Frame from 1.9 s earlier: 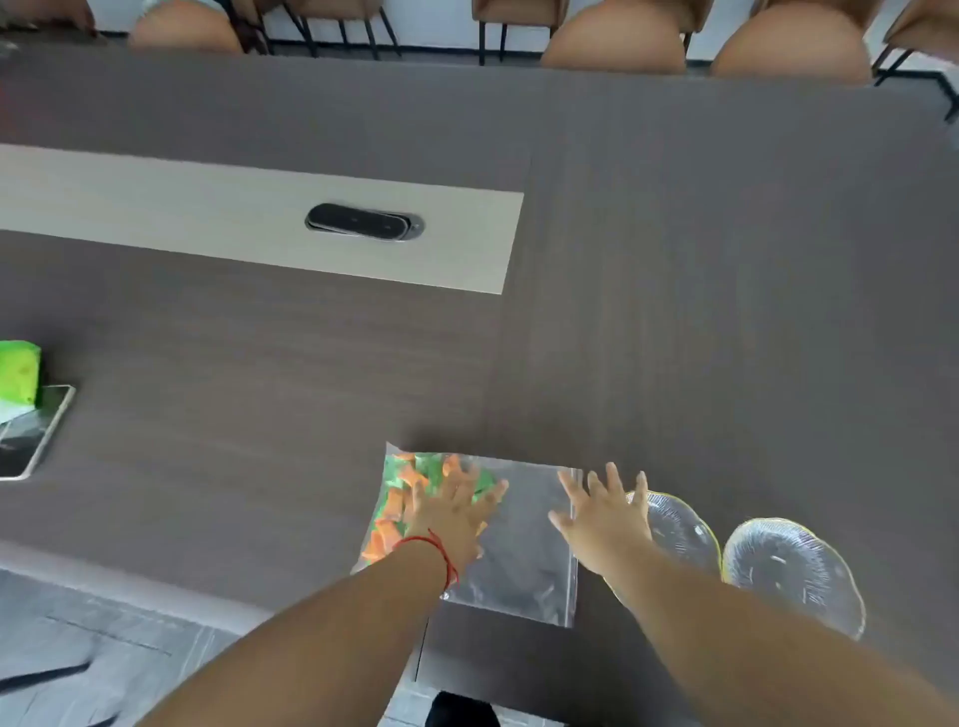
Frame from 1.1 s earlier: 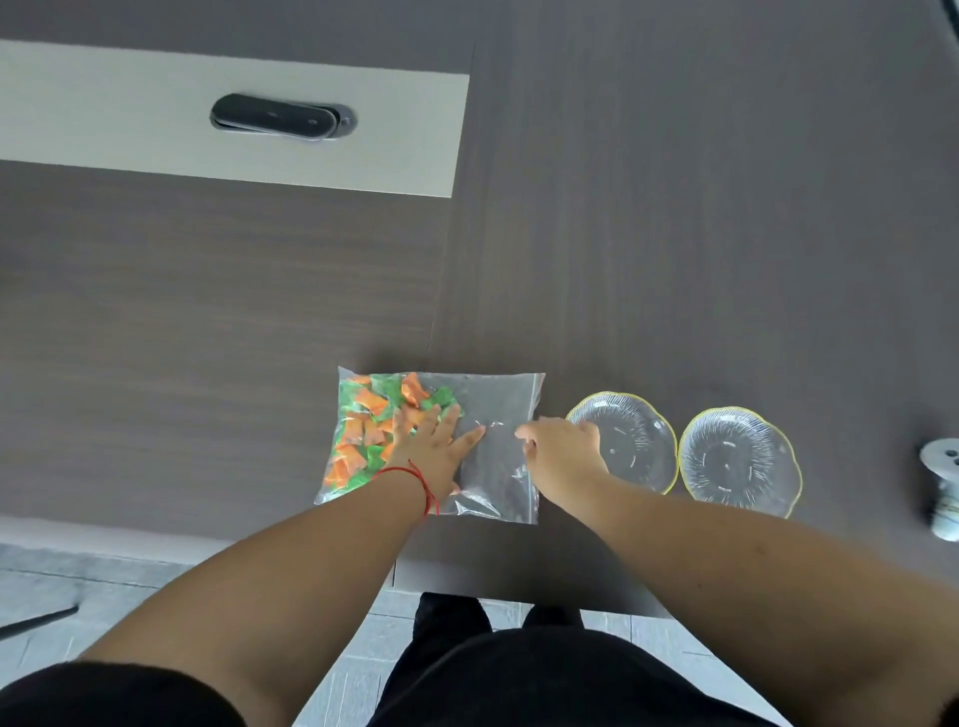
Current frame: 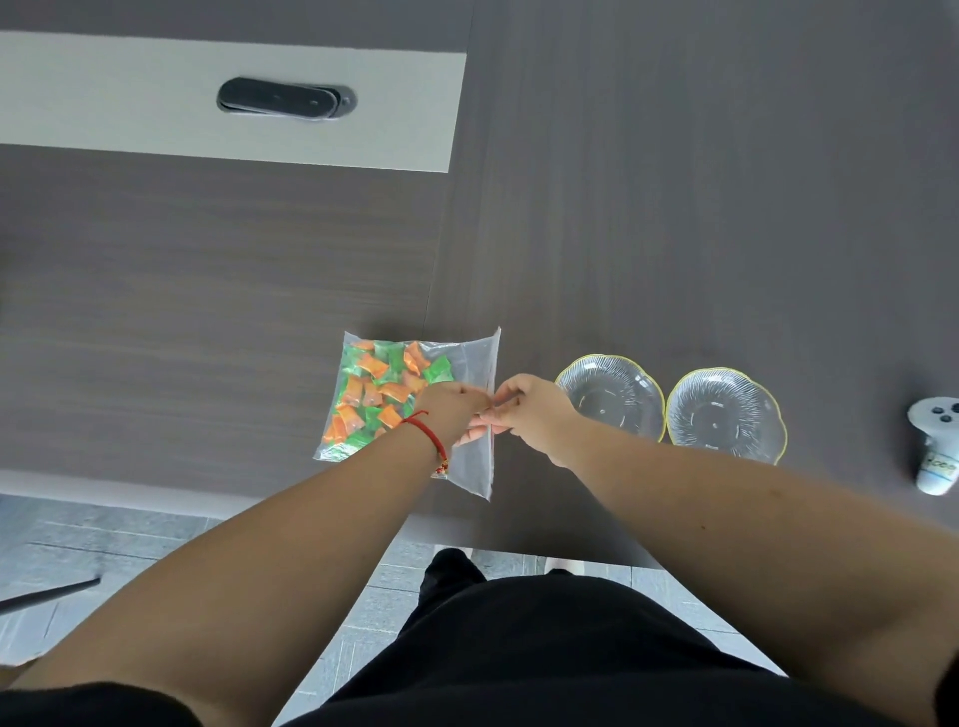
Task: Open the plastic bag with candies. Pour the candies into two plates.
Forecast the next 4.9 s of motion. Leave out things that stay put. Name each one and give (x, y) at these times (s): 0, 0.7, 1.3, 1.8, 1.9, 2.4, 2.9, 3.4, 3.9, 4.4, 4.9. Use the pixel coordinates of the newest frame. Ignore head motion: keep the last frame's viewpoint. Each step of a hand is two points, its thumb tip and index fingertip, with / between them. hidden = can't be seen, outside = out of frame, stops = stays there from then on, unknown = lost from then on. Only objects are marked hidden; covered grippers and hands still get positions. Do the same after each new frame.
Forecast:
clear plastic zip bag: (412, 408) (414, 405) (407, 411) (406, 403) (405, 403) (413, 403) (442, 405) (459, 409) (471, 366) (498, 408) (574, 366)
left hand: (488, 403)/(491, 399) (490, 403)/(486, 400) (470, 396)/(476, 407) (478, 395)/(481, 400) (480, 398)/(482, 402) (483, 406)/(478, 406) (383, 381)/(388, 389) (401, 370)/(404, 385) (480, 339)/(480, 328) (461, 444)/(473, 460) (461, 451)/(467, 445)
right hand: (483, 419)/(495, 405) (495, 401)/(489, 389) (486, 398)/(480, 376) (490, 373)/(496, 392) (490, 371)/(486, 401) (490, 396)/(483, 400) (574, 419)/(562, 427) (573, 413)/(572, 423) (469, 373)/(473, 402) (454, 302)/(468, 348) (613, 307)/(625, 335)

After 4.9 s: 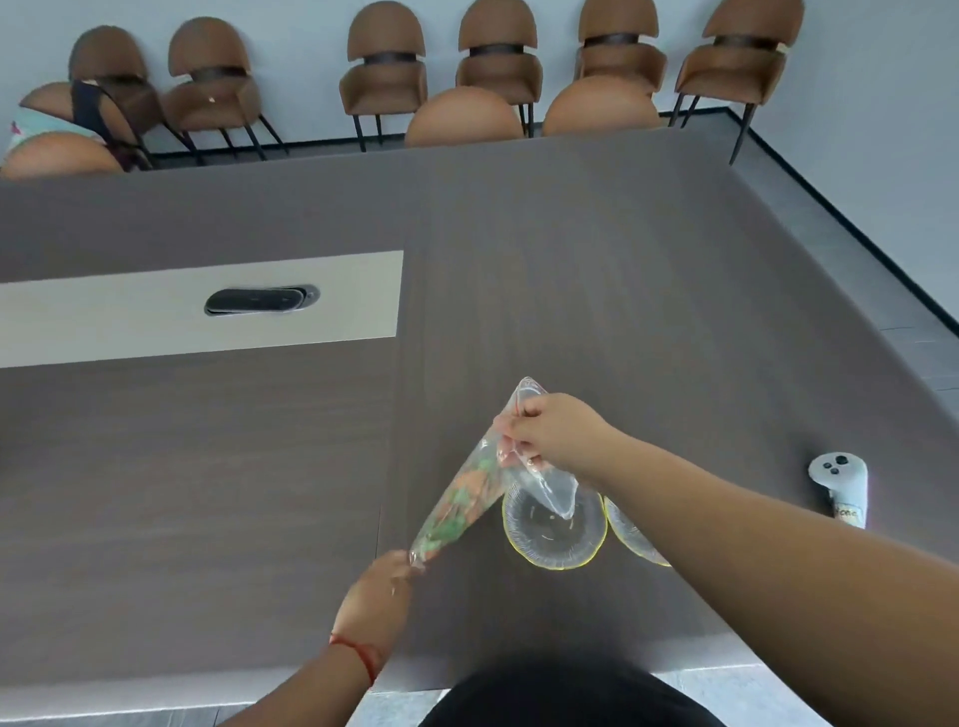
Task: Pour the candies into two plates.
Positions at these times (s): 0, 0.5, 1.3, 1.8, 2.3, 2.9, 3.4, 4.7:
clear plastic zip bag: (487, 477) (519, 490) (485, 499) (408, 528) (408, 516) (434, 511) (433, 504) (357, 538)
left hand: (419, 575)/(423, 568) (440, 542)/(455, 530) (335, 515)/(350, 516) (264, 530)/(273, 537) (282, 495)/(293, 495) (313, 482)/(326, 478) (317, 461)/(330, 462) (206, 545)/(208, 543)
right hand: (504, 427)/(511, 447) (501, 401)/(508, 417) (569, 445)/(573, 455) (505, 476)/(500, 484) (511, 479)/(507, 486) (534, 477)/(527, 483) (529, 481)/(521, 487) (463, 482)/(446, 479)

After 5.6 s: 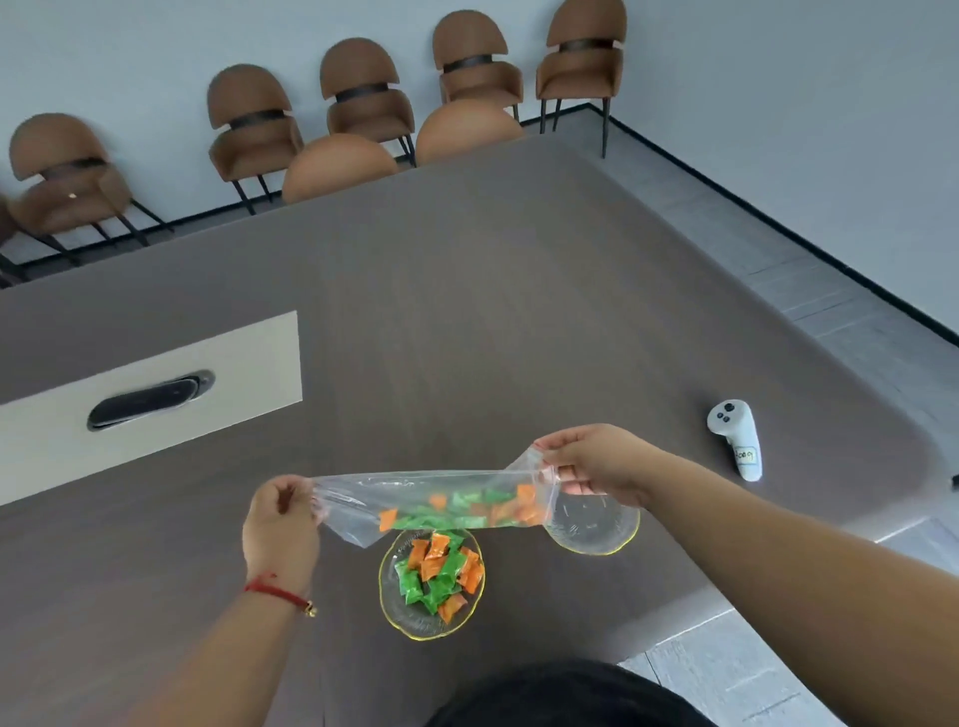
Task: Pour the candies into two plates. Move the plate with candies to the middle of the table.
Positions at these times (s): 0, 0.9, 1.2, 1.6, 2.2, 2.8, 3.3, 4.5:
clear plastic zip bag: (435, 502) (522, 466) (535, 457) (541, 448) (567, 430) (591, 426) (534, 391) (480, 439)
left hand: (304, 489)/(312, 484) (484, 383)/(497, 390) (522, 373)/(528, 379) (558, 358)/(557, 362) (641, 341)/(627, 343) (655, 332)/(645, 341) (477, 340)/(484, 341) (379, 542)/(374, 562)
right hand: (541, 462)/(531, 454) (652, 493)/(644, 483) (662, 501)/(653, 489) (658, 504)/(652, 486) (670, 503)/(653, 487) (695, 501)/(670, 489) (631, 418)/(633, 400) (580, 454)/(588, 460)

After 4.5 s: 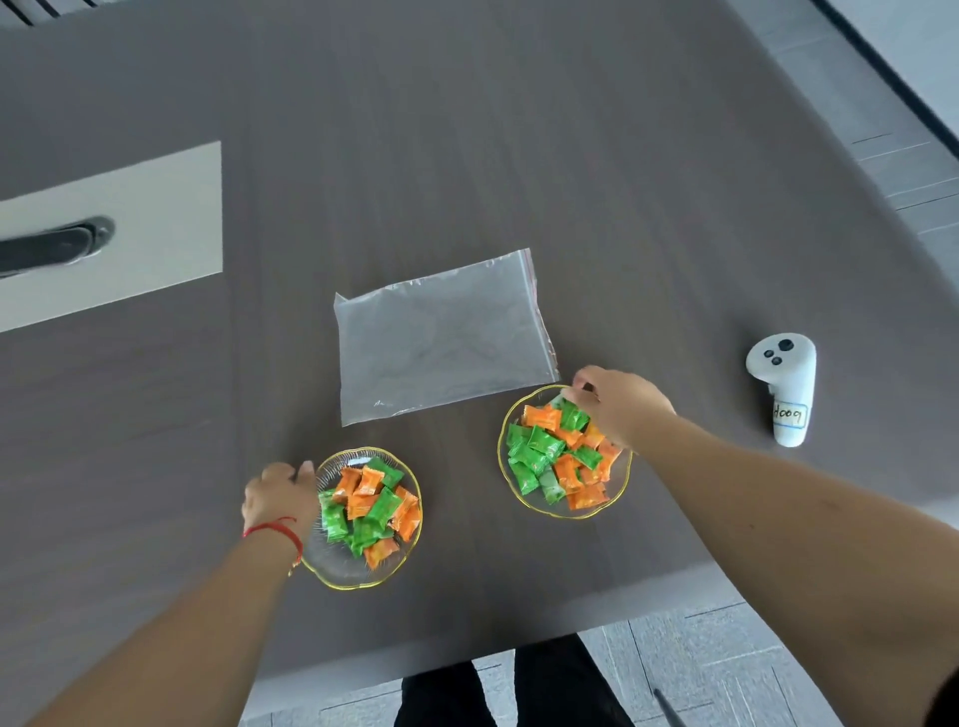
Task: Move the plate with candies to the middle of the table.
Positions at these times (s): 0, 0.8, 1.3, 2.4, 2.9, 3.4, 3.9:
gold-rimmed glass plate: (360, 519) (337, 483) (85, 410) (84, 217) (112, 207) stops
gold-rimmed glass plate: (565, 451) (523, 444) (318, 350) (231, 182) (228, 180) (222, 188) (212, 185)
left hand: (303, 466)/(299, 484) (281, 483)/(287, 503) (69, 425)/(75, 442) (88, 250)/(87, 259) (109, 240)/(115, 246) (106, 229)/(113, 238) (92, 221)/(108, 244)
right hand: (569, 385)/(579, 391) (556, 389)/(571, 408) (409, 300)/(415, 333) (297, 174)/(304, 196) (286, 173)/(294, 192) (281, 173)/(288, 195) (269, 170)/(288, 200)

